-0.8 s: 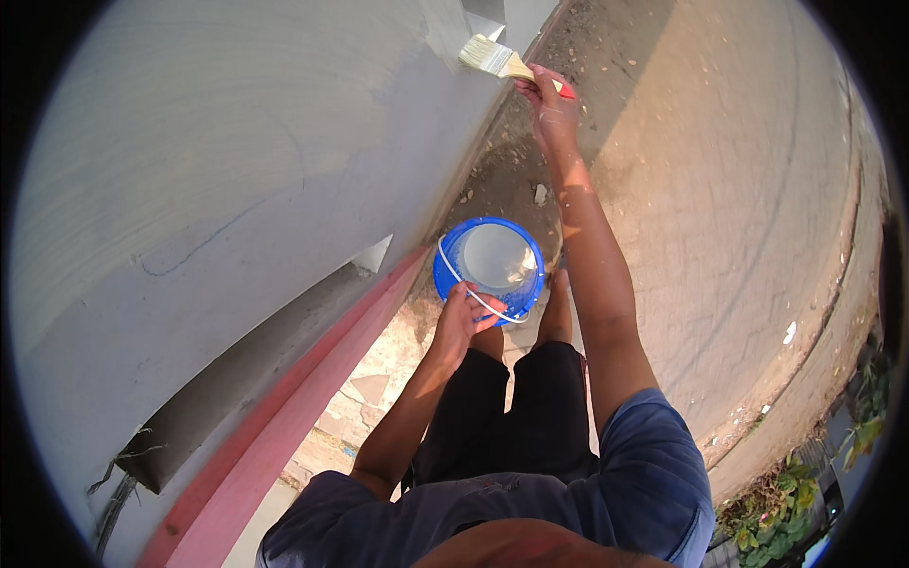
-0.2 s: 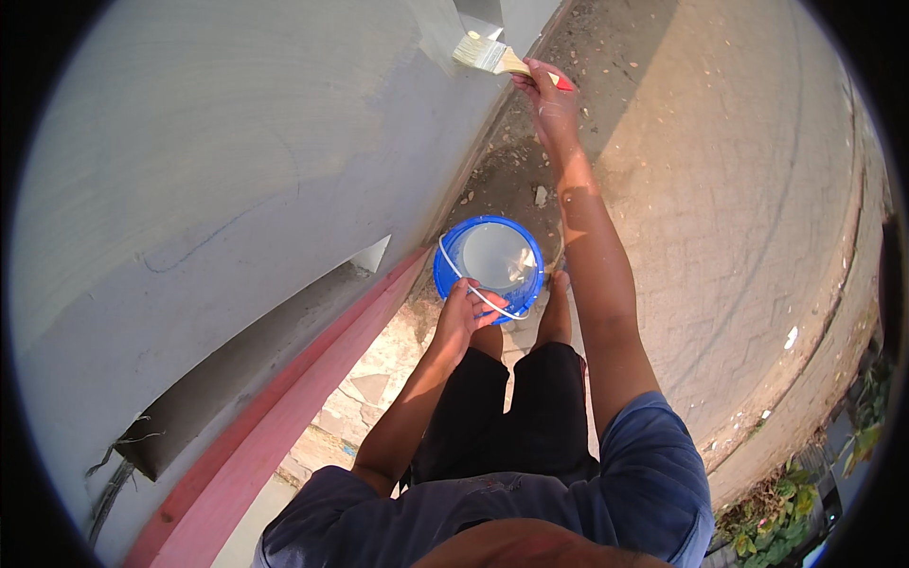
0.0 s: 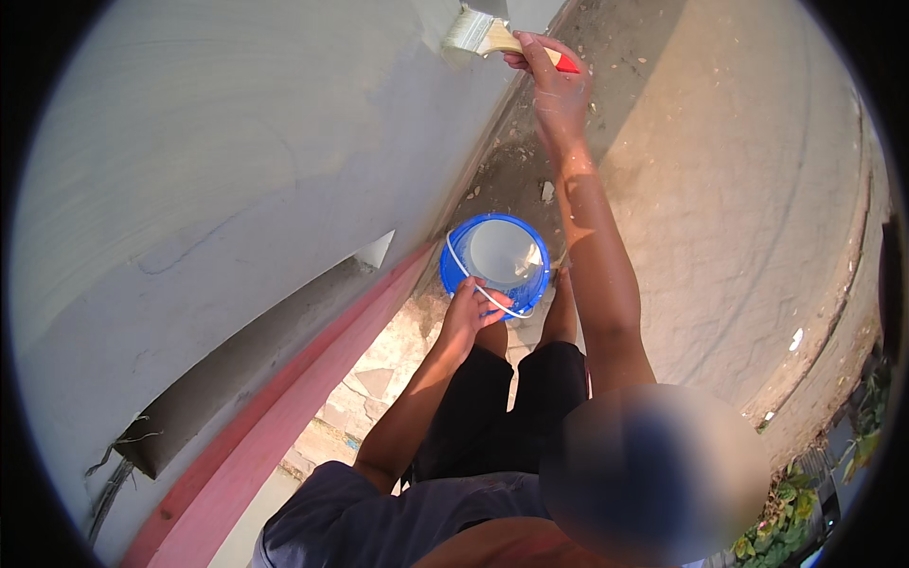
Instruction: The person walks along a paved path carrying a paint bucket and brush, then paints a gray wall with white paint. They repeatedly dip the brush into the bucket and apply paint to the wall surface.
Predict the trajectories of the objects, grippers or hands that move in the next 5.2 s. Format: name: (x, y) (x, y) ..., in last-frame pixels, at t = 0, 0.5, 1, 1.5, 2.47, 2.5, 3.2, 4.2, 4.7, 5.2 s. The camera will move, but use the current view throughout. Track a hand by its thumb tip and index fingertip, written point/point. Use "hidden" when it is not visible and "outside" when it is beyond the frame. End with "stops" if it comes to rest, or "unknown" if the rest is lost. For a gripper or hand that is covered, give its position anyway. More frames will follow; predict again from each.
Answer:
blue paint bucket: (494, 266) (495, 264) (488, 264) (484, 265) (541, 290) (547, 289) (663, 258) (695, 254) (704, 267) (706, 268)
paintbrush with red-tipped handle: (501, 38) (503, 93) (475, 94) (443, 76) (628, 187) (631, 189) (727, 158) (758, 184) (761, 198) (773, 197)
left hand: (468, 278)/(486, 284) (464, 272)/(485, 282) (461, 270)/(482, 280) (461, 265)/(480, 276) (540, 288)/(557, 285) (549, 287)/(566, 282) (459, 390)/(456, 383) (478, 438)/(479, 435) (487, 456)/(488, 452) (502, 506)/(513, 501)
right hand: (530, 42)/(523, 43) (517, 87)/(510, 85) (502, 97)/(492, 93) (489, 82)/(473, 78) (615, 237)/(606, 219) (611, 239)/(605, 219) (707, 207)/(703, 194) (741, 225)/(736, 214) (744, 235)/(741, 225) (757, 237)/(753, 226)

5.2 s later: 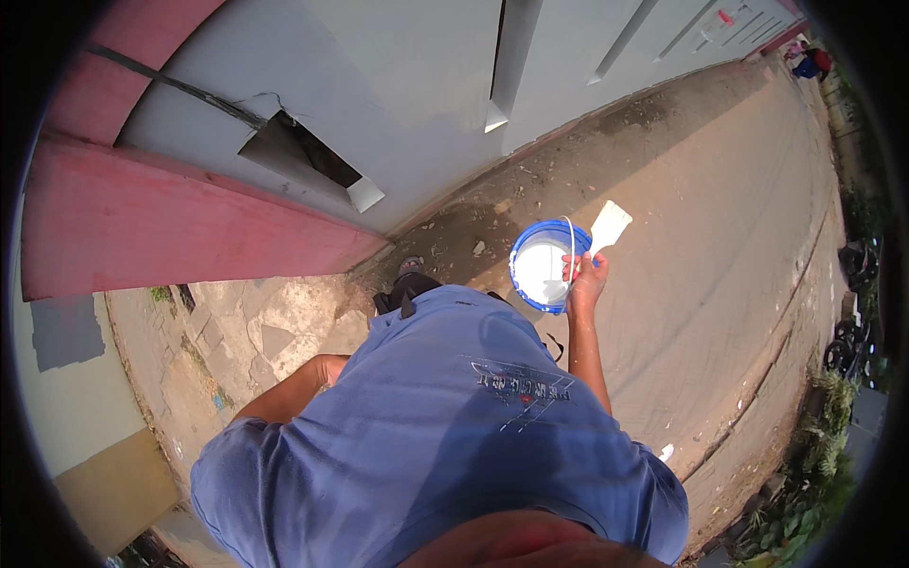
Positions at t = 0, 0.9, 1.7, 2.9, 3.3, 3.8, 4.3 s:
blue paint bucket: (551, 266) (433, 203) (414, 255) (417, 260) (420, 248) (421, 237) (442, 214)
paintbrush with red-tipped handle: (604, 234) (483, 147) (429, 129) (419, 136) (448, 134) (461, 149) (484, 139)
left hand: (366, 389)/(374, 396) (454, 191)/(459, 191) (392, 248)/(408, 250) (388, 263)/(405, 263) (394, 251)/(411, 252) (403, 230)/(419, 236) (419, 209)/(433, 209)
right hand: (587, 253)/(589, 251) (480, 171)/(483, 167) (431, 138)/(427, 144) (424, 153)/(419, 155) (449, 144)/(444, 148) (462, 162)/(460, 167) (500, 146)/(496, 148)

